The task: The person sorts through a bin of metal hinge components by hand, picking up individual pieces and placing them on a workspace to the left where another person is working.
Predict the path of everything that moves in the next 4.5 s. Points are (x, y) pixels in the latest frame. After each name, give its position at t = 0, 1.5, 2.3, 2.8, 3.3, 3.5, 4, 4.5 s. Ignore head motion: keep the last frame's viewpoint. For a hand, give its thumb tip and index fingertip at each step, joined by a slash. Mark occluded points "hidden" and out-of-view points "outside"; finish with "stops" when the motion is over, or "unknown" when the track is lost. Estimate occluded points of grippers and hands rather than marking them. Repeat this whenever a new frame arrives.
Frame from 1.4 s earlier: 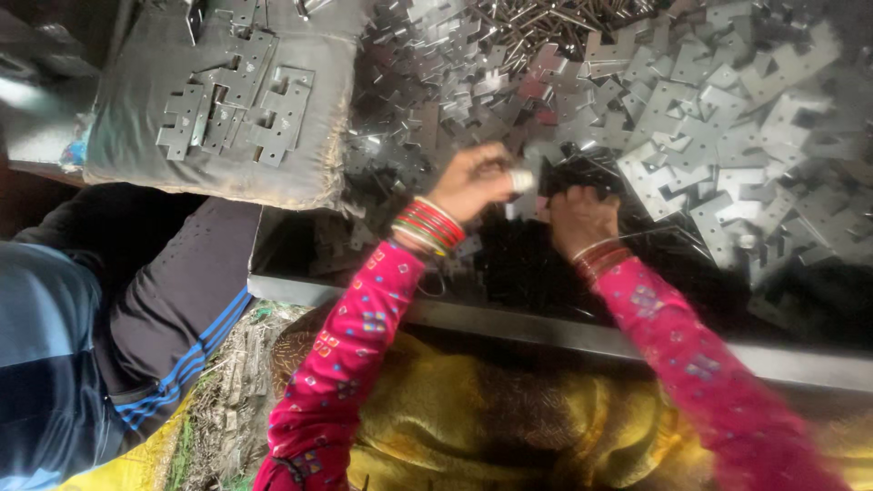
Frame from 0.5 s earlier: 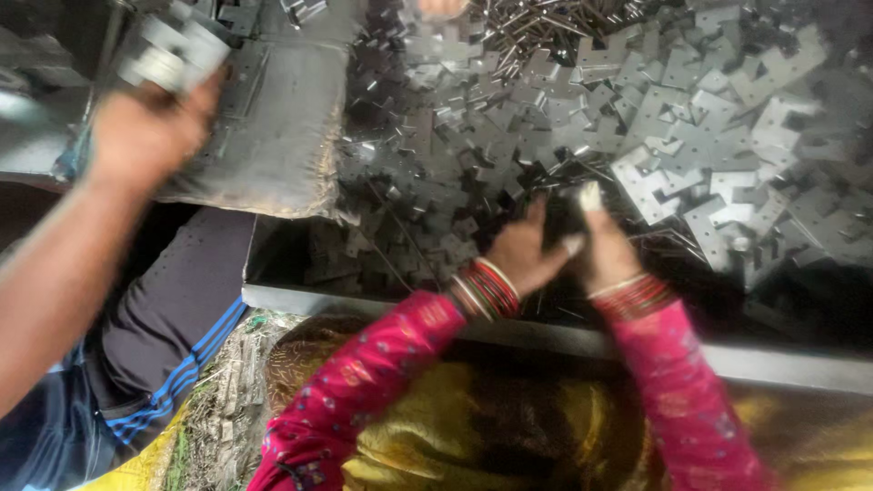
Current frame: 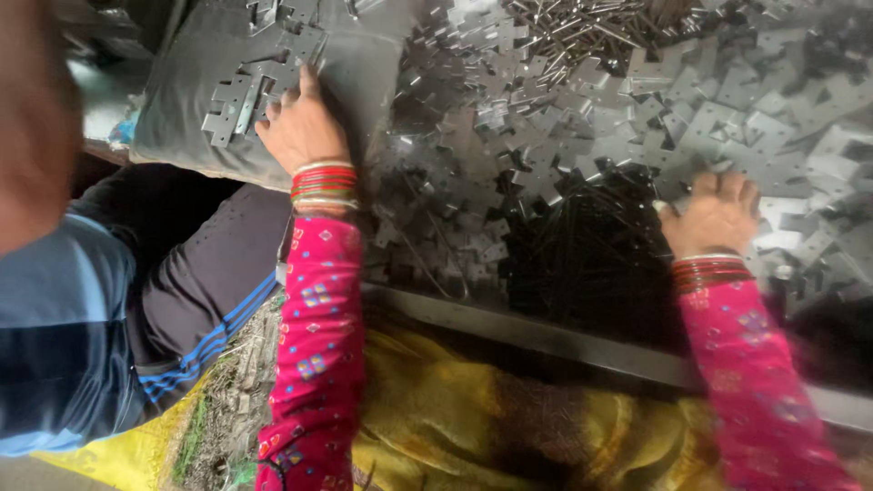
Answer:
notched steel hinge plate: (282, 87) (289, 64) (289, 64) (289, 64) hidden hidden hidden hidden
notched steel hinge plate: (709, 157) (586, 197) (542, 136) (614, 217) (597, 155) (506, 99) (296, 102) hidden
left hand: (316, 96)/(305, 50) (562, 186)/(571, 168) (532, 135)/(543, 125) (618, 248)/(609, 203) (566, 183)/(576, 142) (483, 137)/(488, 105) (402, 99)/(382, 75) (539, 201)/(541, 187)
right hand: (663, 209)/(703, 189) (610, 238)/(617, 234) (617, 214)/(631, 205) (635, 205)/(610, 203) (660, 213)/(672, 179) (680, 193)/(707, 178) (712, 204)/(713, 193) (756, 204)/(750, 173)

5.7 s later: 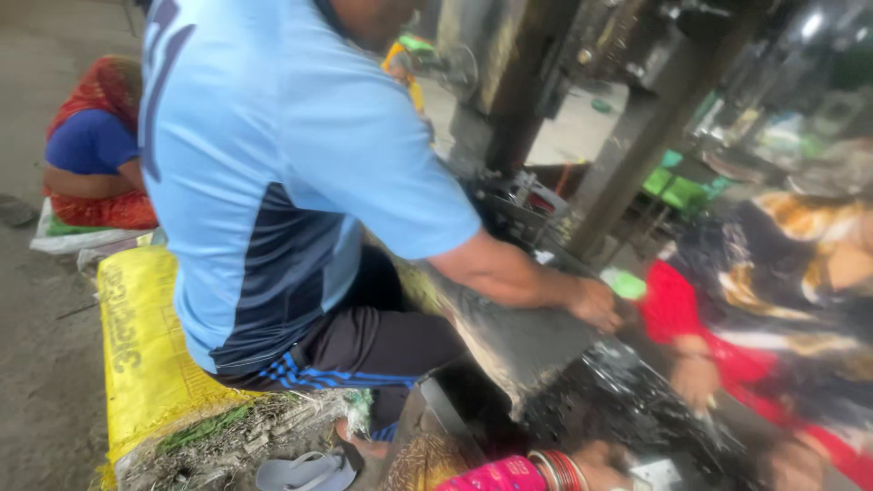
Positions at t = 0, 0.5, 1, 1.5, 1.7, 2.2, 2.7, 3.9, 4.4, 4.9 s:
left hand: (642, 484)/(635, 468) (624, 394)/(623, 397) (612, 382)/(614, 385) (592, 378)/(594, 384) (606, 398)/(606, 403) (674, 485)/(662, 481) (670, 483)/(664, 474) (616, 370)/(624, 359) (605, 340)/(601, 331) (610, 327)/(608, 319)
right hand: (593, 445)/(595, 431) (530, 375)/(532, 361) (459, 326)/(462, 311) (329, 227)/(336, 214) (358, 254)/(363, 239) (589, 406)/(592, 391) (674, 482)/(679, 473) outside (529, 409)/(546, 402) (534, 395)/(554, 376)

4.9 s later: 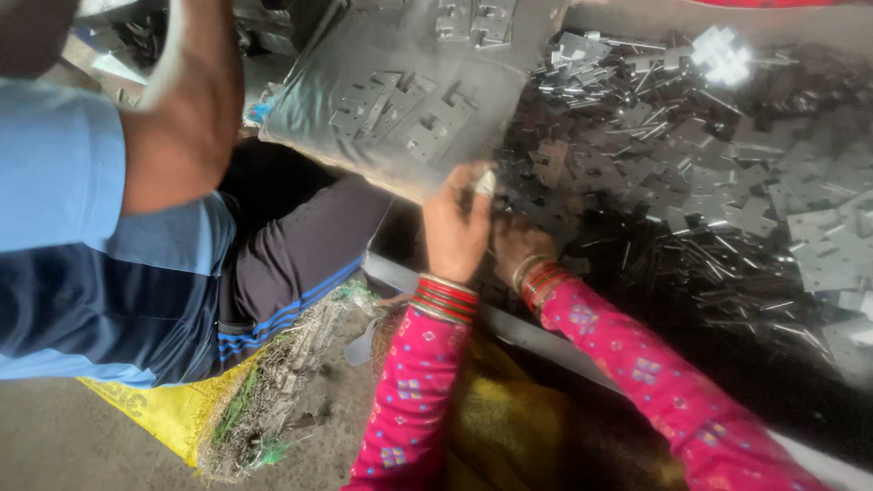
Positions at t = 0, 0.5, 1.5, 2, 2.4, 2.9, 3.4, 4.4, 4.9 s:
long thin metal rod: hidden hidden hidden (556, 274) (678, 230) (702, 234) outside outside outside
long thin metal rod: hidden hidden hidden (575, 310) (681, 279) (708, 234) (809, 277) outside outside
left hand: (486, 178)/(484, 164) (498, 188)/(496, 172) (529, 222)/(536, 200) (529, 220)/(535, 199) (549, 238)/(552, 223) (584, 284)/(597, 265) (572, 304)/(584, 285) (595, 295)/(594, 270) (621, 297)/(633, 280)
right hand: (495, 257)/(505, 223) (552, 260)/(534, 220) (524, 285)/(497, 247) (633, 290)/(578, 263) (758, 302)/(716, 247) (685, 306)/(693, 276) outside (747, 350)/(786, 325) (699, 333)/(744, 289)

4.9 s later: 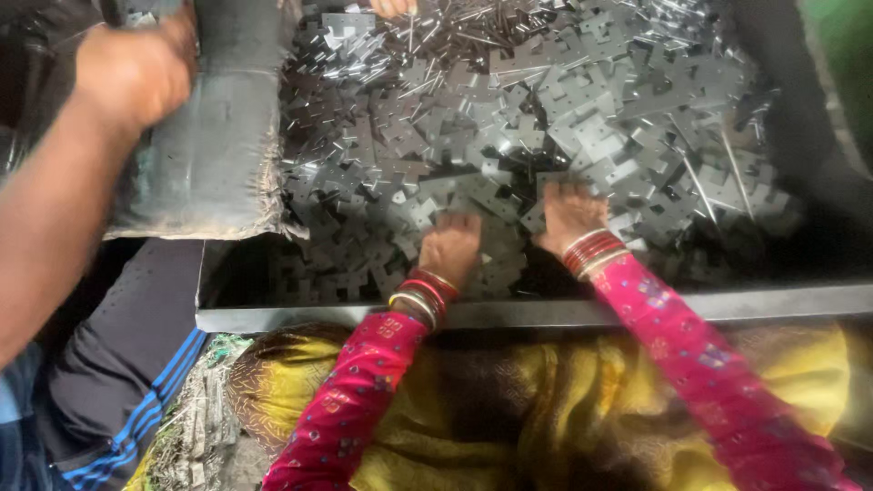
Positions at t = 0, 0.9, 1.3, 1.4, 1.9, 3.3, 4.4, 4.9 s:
notched steel hinge plate: hidden (652, 209) (616, 218) (489, 177) (467, 193) (155, 135) stops
notched steel hinge plate: hidden hidden hidden hidden hidden hidden (488, 211) (522, 249)
left hand: (468, 241)/(469, 222) (490, 250)/(498, 233) (492, 224)/(486, 201) (478, 214)/(456, 168) (450, 204)/(451, 186) (295, 135)/(255, 105) (472, 210)/(475, 190) (512, 261)/(505, 224)
right hand: (538, 243)/(554, 192) (654, 196)/(659, 179) (603, 223)/(594, 211) (554, 260)/(563, 245) (569, 267)/(541, 256) (572, 225)/(599, 205) (624, 216)/(620, 203) (530, 219)/(520, 218)

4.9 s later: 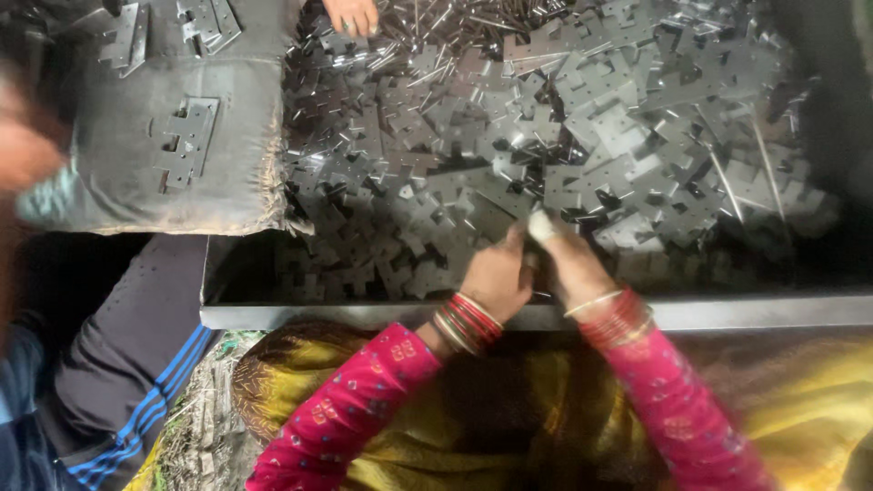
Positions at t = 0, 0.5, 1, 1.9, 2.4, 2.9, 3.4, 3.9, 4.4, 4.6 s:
notched steel hinge plate: (536, 255) (237, 86) (185, 145) (185, 145) (185, 145) (185, 145) (185, 145) hidden hidden hidden
notched steel hinge plate: hidden hidden hidden hidden (648, 231) (531, 262) (308, 97) (81, 128) (86, 133) (88, 135)
notched steel hinge plate: hidden hidden hidden hidden hidden hidden hidden hidden (671, 230) (614, 234)
left hand: (527, 264)/(519, 226) (252, 138)/(235, 112) (330, 135)/(311, 105) (505, 252)/(503, 247) (492, 268)/(502, 250) (529, 260)/(520, 221) (321, 124)/(315, 108) (156, 122)/(83, 99) (492, 233)/(507, 204) (507, 221)/(519, 201)
right hand: (545, 222)/(534, 220) (565, 245)/(568, 226) (636, 215)/(649, 193) (565, 230)/(573, 230) (686, 181)/(663, 190) (543, 219)/(524, 217) (618, 257)/(666, 262) (613, 258)/(650, 246) (727, 209)/(686, 196) (599, 227)/(598, 213)

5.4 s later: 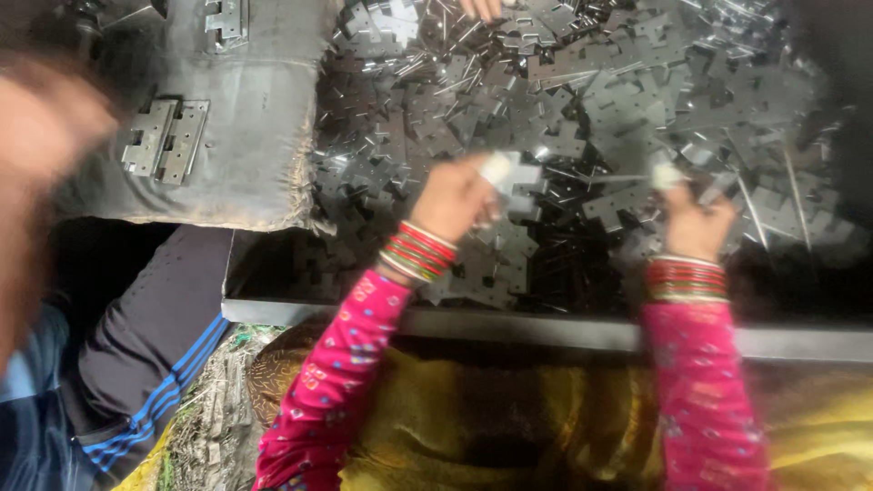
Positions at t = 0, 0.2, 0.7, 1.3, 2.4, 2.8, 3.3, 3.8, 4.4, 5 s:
notched steel hinge plate: (516, 184) (518, 160) (486, 137) (218, 125) (218, 125) (218, 125) hidden hidden hidden hidden
notched steel hinge plate: hidden hidden hidden hidden (518, 184) (571, 268) (383, 93) (212, 138) stops
notched steel hinge plate: hidden hidden hidden hidden hidden hidden hidden hidden (832, 259) (489, 204)
left hand: (496, 177)/(502, 165) (487, 161)/(500, 158) (452, 172)/(449, 139) (371, 146)/(351, 116) (507, 196)/(498, 181) (569, 276)/(565, 233) (370, 140)/(369, 112) (354, 124)/(310, 95) (586, 218)/(588, 207) (488, 216)/(480, 206)
right hand: (654, 176)/(676, 177) (695, 197)/(682, 196) (560, 242)/(575, 221) (616, 272)/(639, 251) (630, 244)/(627, 233) (589, 239)/(564, 240) (655, 251)/(683, 239) (627, 262)/(662, 230) (814, 288)/(822, 260) (567, 248)/(558, 234)

